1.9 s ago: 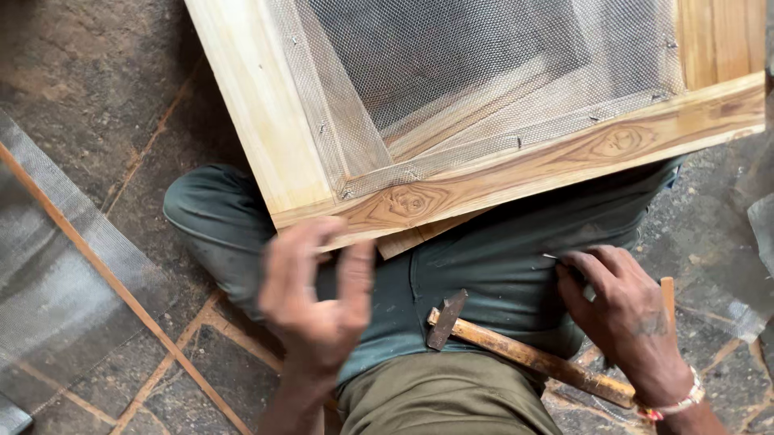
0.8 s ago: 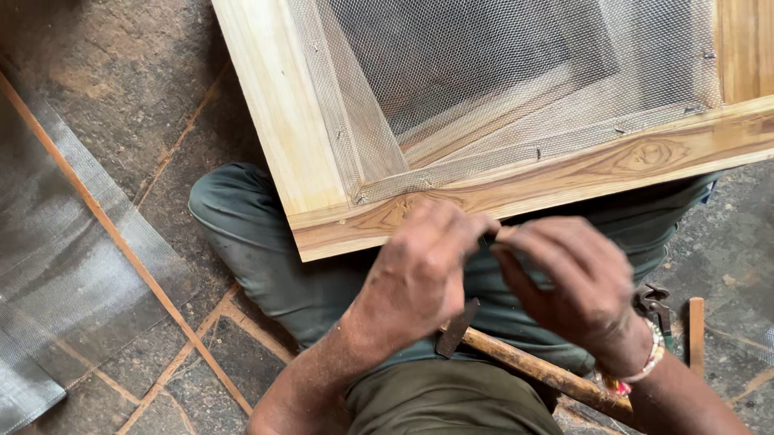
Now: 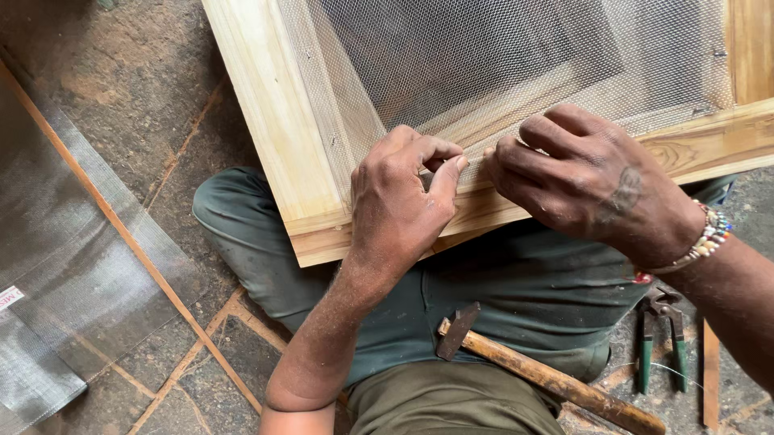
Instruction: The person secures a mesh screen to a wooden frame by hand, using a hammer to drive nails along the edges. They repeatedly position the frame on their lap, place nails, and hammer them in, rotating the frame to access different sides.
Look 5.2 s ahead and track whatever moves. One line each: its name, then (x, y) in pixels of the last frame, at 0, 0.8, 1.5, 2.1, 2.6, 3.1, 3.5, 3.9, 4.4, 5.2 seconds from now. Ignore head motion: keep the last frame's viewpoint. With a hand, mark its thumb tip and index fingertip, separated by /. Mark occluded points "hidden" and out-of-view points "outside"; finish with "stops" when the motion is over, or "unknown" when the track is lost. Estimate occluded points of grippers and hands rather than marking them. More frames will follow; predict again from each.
wooden-handled hammer: (526, 366) (526, 366) (526, 366) (526, 366) (526, 366) (510, 352) (579, 331) (578, 233) (569, 214) (641, 188)
wooden frame with mesh screen: (502, 51) (500, 50) (493, 51) (492, 50) (491, 45) (495, 46) (492, 46) (492, 52) (487, 49) (484, 41)
small metal nail: hidden hidden hidden hidden (457, 166) (471, 167) (469, 171) (467, 174) (467, 175) (482, 178)
left hand: (458, 162)/(454, 161) (459, 155)/(453, 159) (457, 155)/(451, 161) (457, 165)/(454, 165) (465, 165)/(459, 156) (472, 170)/(466, 166) (472, 174)/(463, 170) (470, 182)/(461, 175) (471, 179)/(460, 176) (331, 158)/(248, 131)
right hand: (508, 181)/(494, 168) (495, 184)/(490, 169) (491, 189)/(490, 173) (484, 193)/(485, 177) (494, 256)/(502, 242) (510, 368)/(513, 345) (567, 348)/(588, 316) (590, 235)/(605, 219) (583, 227)/(577, 205) (632, 215)/(626, 184)

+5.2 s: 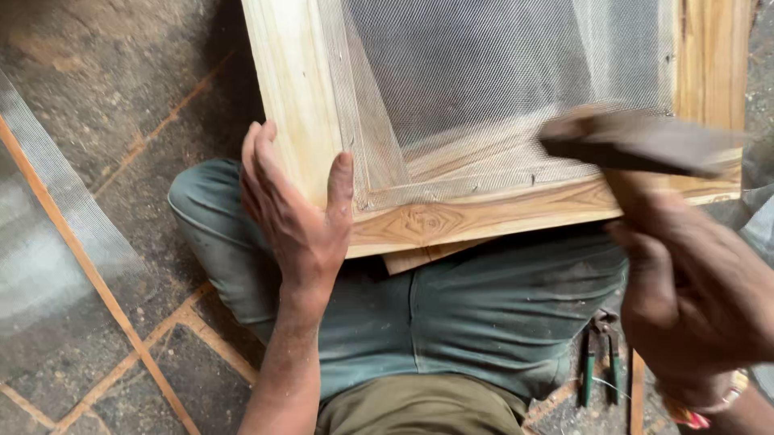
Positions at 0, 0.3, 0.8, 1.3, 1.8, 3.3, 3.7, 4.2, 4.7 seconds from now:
wooden-handled hammer: (641, 199) (628, 204) (554, 199) (560, 202) (582, 227) (517, 358) stops
wooden frame with mesh screen: (499, 73) (503, 76) (504, 78) (501, 77) (505, 76) (520, 76) (518, 78) (523, 72) (516, 73)
left hand: (350, 158)/(265, 123) (357, 157)/(274, 124) (357, 157)/(275, 124) (355, 156)/(272, 121) (356, 156)/(275, 122) (342, 167)/(295, 145) stops
right hand: (622, 226)/(620, 198) (608, 225)/(599, 208) (597, 220)/(553, 189) (617, 218)/(571, 183) (582, 235)/(564, 216) (512, 215)/(518, 198) (501, 201)/(511, 201) (499, 202)/(509, 200) (507, 213)/(524, 220)

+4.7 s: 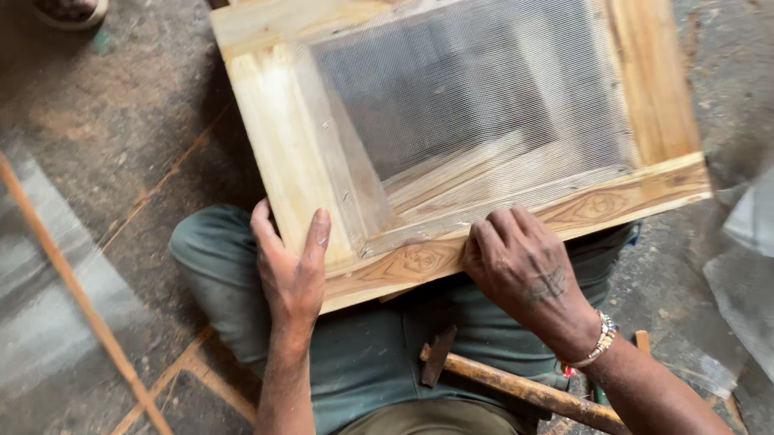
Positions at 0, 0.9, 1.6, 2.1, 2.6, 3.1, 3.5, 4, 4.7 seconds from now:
wooden-handled hammer: (505, 383) (505, 383) (505, 383) (505, 383) (505, 383) (505, 383) (505, 383) (505, 383) (574, 420)
wooden frame with mesh screen: (460, 123) (482, 107) (475, 121) (481, 118) (480, 109) (479, 99) (479, 99) (477, 72) (496, 96)
left hand: (322, 213)/(277, 196) (313, 208)/(322, 196) (291, 212)/(307, 231) (288, 215)/(309, 215) (285, 208)/(305, 214) (285, 205)/(306, 202) (298, 204)/(315, 180) (287, 163)/(311, 169) (457, 244)/(452, 196)
right hand: (471, 241)/(486, 247) (685, 170)/(724, 153) (675, 179)/(733, 155) (493, 106)/(477, 33) (398, 265)/(349, 249) (395, 322)/(391, 287) (652, 204)/(710, 193) (638, 227)/(675, 208) (506, 351)/(520, 334)

